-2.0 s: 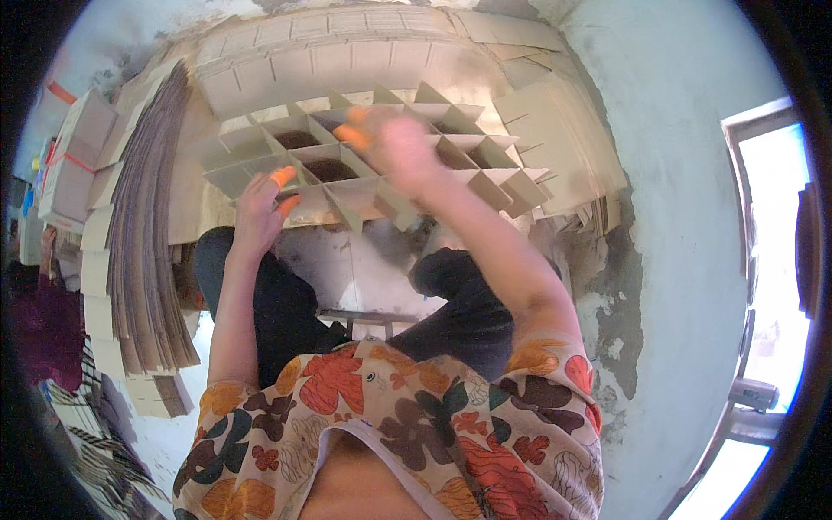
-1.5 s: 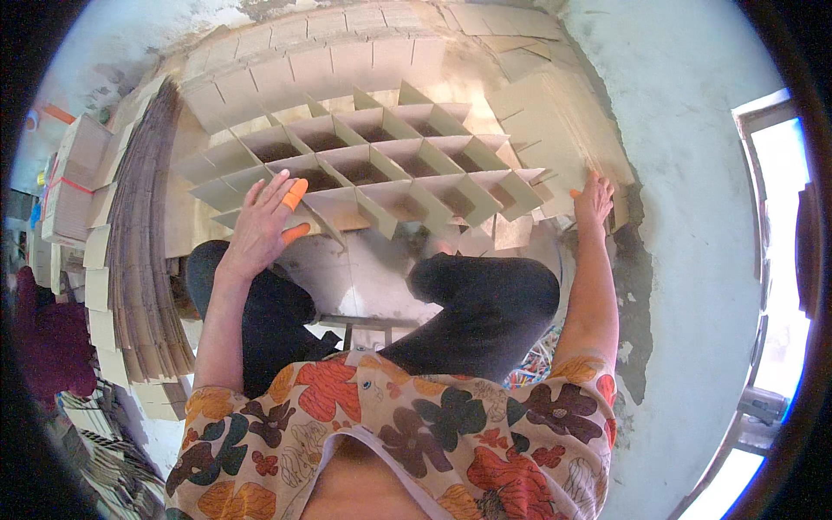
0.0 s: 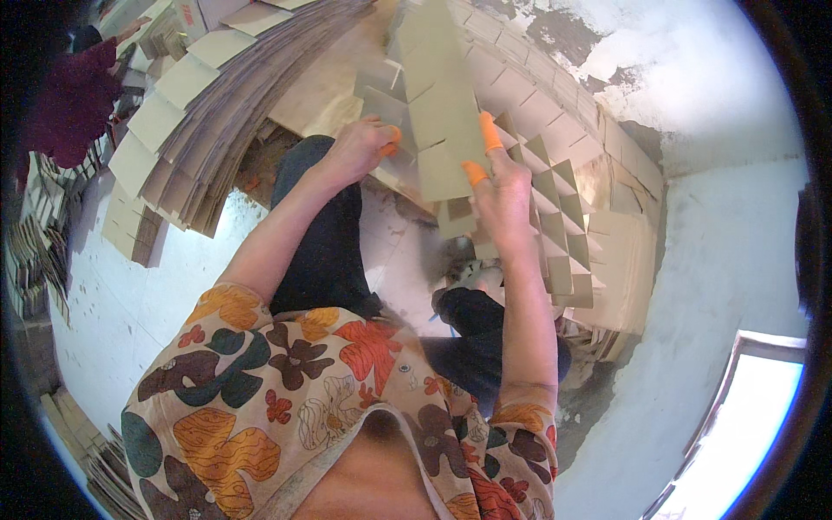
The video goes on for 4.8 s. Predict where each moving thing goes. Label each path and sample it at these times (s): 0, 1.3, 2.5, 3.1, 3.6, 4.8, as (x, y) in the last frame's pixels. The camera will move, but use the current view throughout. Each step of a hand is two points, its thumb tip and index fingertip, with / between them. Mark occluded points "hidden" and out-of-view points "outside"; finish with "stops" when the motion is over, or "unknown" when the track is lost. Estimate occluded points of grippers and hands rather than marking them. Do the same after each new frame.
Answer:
assembled cardboard divider grid: (501, 188) (476, 162) (498, 158) hidden hidden hidden
short slotted cardboard strip: (439, 104) (410, 146) hidden hidden hidden hidden
left hand: (393, 148)/(389, 143) (402, 158)/(416, 129) (417, 140)/(424, 132) (215, 77)/(216, 70) unknown
right hand: (473, 165)/(485, 120) (460, 155)/(473, 149) (532, 189)/(541, 168) (549, 267)/(549, 255) (488, 294)/(490, 286) (495, 285)/(502, 272)

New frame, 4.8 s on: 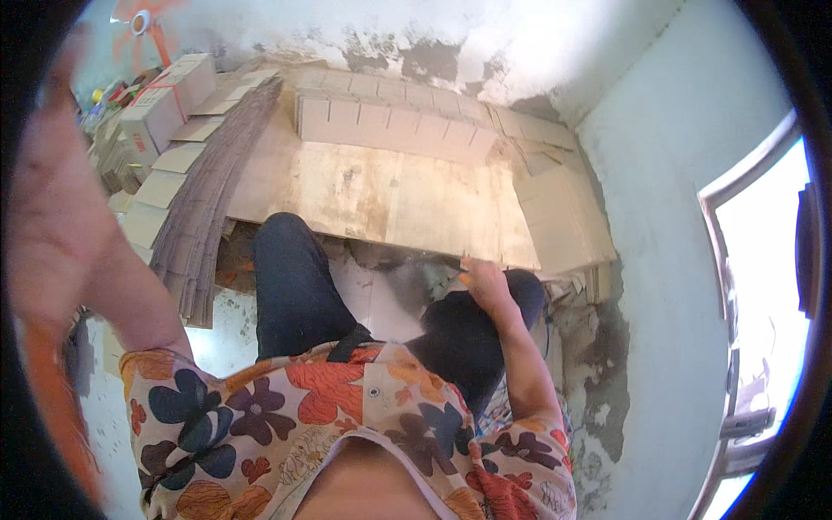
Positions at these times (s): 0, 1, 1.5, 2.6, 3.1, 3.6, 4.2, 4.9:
bundle of short slotted cardboard strips: (134, 345) (134, 345) (134, 345) (134, 345) (134, 345) (134, 345) (134, 345) (148, 375)
left hand: (208, 303)/(200, 198) (227, 323)/(203, 248) (324, 292)/(325, 266) (299, 517)/outside (142, 457)/(156, 460) (135, 431)/(149, 435) (144, 398)/(164, 404) (167, 425)/(182, 420)
right hand: (460, 275)/(461, 263) (420, 234)/(418, 221) (448, 280)/(445, 258) (322, 302)/(334, 292) (141, 380)/(149, 362) (116, 286)/(131, 290) (159, 272)/(171, 275) (182, 317)/(189, 326)

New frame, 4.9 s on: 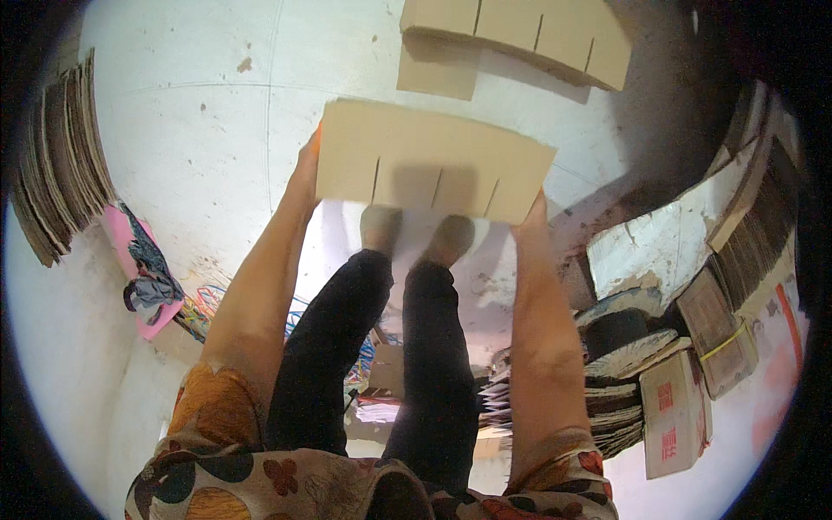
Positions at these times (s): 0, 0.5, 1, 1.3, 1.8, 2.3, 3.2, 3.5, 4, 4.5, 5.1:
bundle of short slotted cardboard strips: (433, 159) (315, 426) outside outside outside outside (494, 482) (482, 466) (477, 452) (479, 440) (480, 441)
left hand: (324, 125)/(344, 130) (162, 298)/(184, 282) outside outside outside outside (547, 481)/(548, 463) (531, 468)/(527, 454) (509, 459)/(510, 450) (478, 448)/(494, 431) (476, 450)/(496, 433)
right hand: (534, 174)/(518, 166) (508, 353)/(483, 321) (500, 506)/(498, 497) (465, 510)/(472, 496) (472, 510)/(487, 497) (480, 505)/(492, 496) (454, 468)/(461, 459) (430, 455)/(434, 444) (426, 442)/(432, 433) (437, 453)/(428, 452) (460, 448)/(459, 443)

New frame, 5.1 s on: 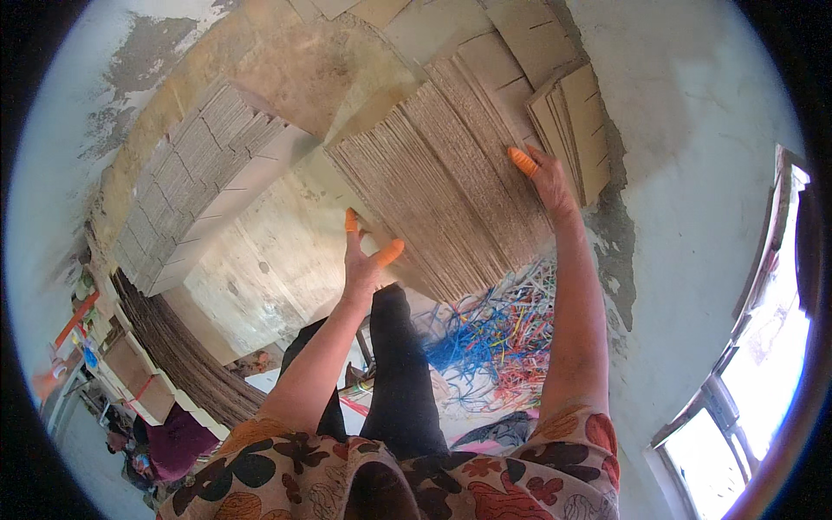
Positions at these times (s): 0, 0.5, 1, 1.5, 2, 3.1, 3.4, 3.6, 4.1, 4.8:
bundle of short slotted cardboard strips: (406, 208) (421, 197) (413, 194) (413, 196) (397, 204) (406, 201) stops
stack of short slotted cardboard strips: (478, 162) (497, 151) (500, 149) (500, 150) (483, 158) (510, 115) stops
thin bunch of slotted cardboard pieces: (573, 130) (573, 130) (578, 115) (583, 108) (553, 115) hidden hidden hidden hidden hidden
stack of long slotted cardboard strips: (202, 182) (202, 182) (202, 182) (202, 182) (202, 182) (202, 182) (202, 182) (202, 182) (202, 182) (202, 200)
left hand: (406, 243)/(358, 205) (428, 230)/(376, 187) (426, 232)/(370, 181) (425, 235)/(370, 184) (409, 244)/(374, 193) (324, 394)/(308, 372) (321, 411)/(307, 385) (318, 400)/(309, 374) (245, 285)/(207, 261) (202, 226)/(170, 189)
right hand: (520, 154)/(523, 142) (555, 140)/(556, 138) (556, 126)/(569, 98) (572, 119)/(595, 97) (514, 110)/(522, 95) (407, 363)/(407, 343) (417, 346)/(418, 332) (419, 334)/(416, 321) (237, 249)/(215, 212) (187, 153)/(195, 135)

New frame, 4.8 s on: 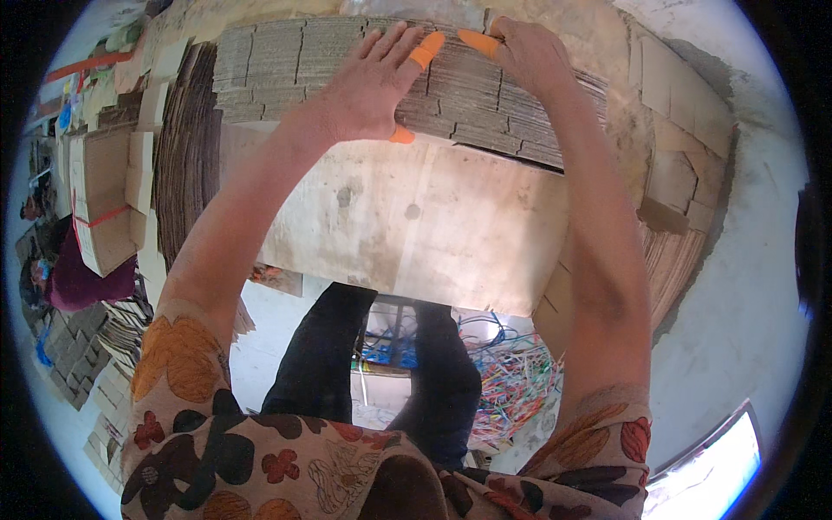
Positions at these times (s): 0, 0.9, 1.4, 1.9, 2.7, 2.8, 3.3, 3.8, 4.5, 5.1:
stack of long slotted cardboard strips: (416, 88) (388, 115) (368, 114) (367, 91) (415, 384) stops
clear plastic bottle: hidden (391, 12) (396, 35) (406, 26) (366, 34) (366, 39) hidden hidden hidden hidden
left hand: (402, 116)/(428, 47) (390, 167)/(426, 107) (396, 164)/(435, 105) (424, 146)/(438, 97) (359, 332)/(357, 283) (357, 324)/(356, 284) (342, 301)/(344, 292) (357, 286)/(341, 280) (344, 283)/(332, 279) (519, 195)/(531, 177)
right hand: (484, 44)/(498, 40) (433, 25)/outside (448, 54)/(429, 18) (425, 48)/(431, 30) (407, 70)/(394, 26) (367, 128)/(351, 96) (363, 282)/(351, 271) (562, 396)/(572, 394) (579, 303)/(602, 310) (588, 356)/(607, 363)

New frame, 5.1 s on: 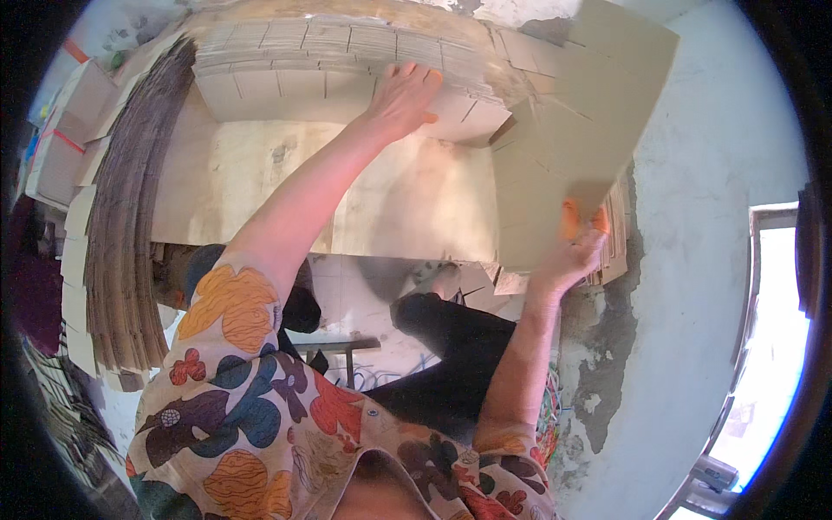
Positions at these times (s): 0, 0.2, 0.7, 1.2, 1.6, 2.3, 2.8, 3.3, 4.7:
short slotted cardboard strip: (585, 117) (553, 118) (537, 124) (521, 123) (506, 121) (515, 110) (515, 109) (508, 113) (508, 145)
long slotted cardboard strip: (351, 99) (352, 96) (358, 138) (362, 155) (382, 185) (405, 202) (403, 205) (403, 204) (381, 230)
long slotted cardboard strip: hidden hidden hidden hidden hidden (345, 96) (344, 97) (346, 102) (370, 167)
left hand: (431, 111)/(434, 84) (430, 96)/(438, 83) (432, 141)/(439, 138) (436, 152)/(445, 147) (469, 209)/(466, 192) (428, 98)/(435, 88) (432, 100)/(433, 95) (432, 108)/(438, 102) (470, 178)/(464, 165)
right hand: (572, 208)/(595, 203) (539, 198)/(569, 186) (527, 190)/(561, 173) (523, 196)/(550, 177) (504, 205)/(525, 182) (502, 211)/(531, 181) (502, 216)/(532, 179) (502, 222)/(527, 179) (490, 248)/(514, 214)

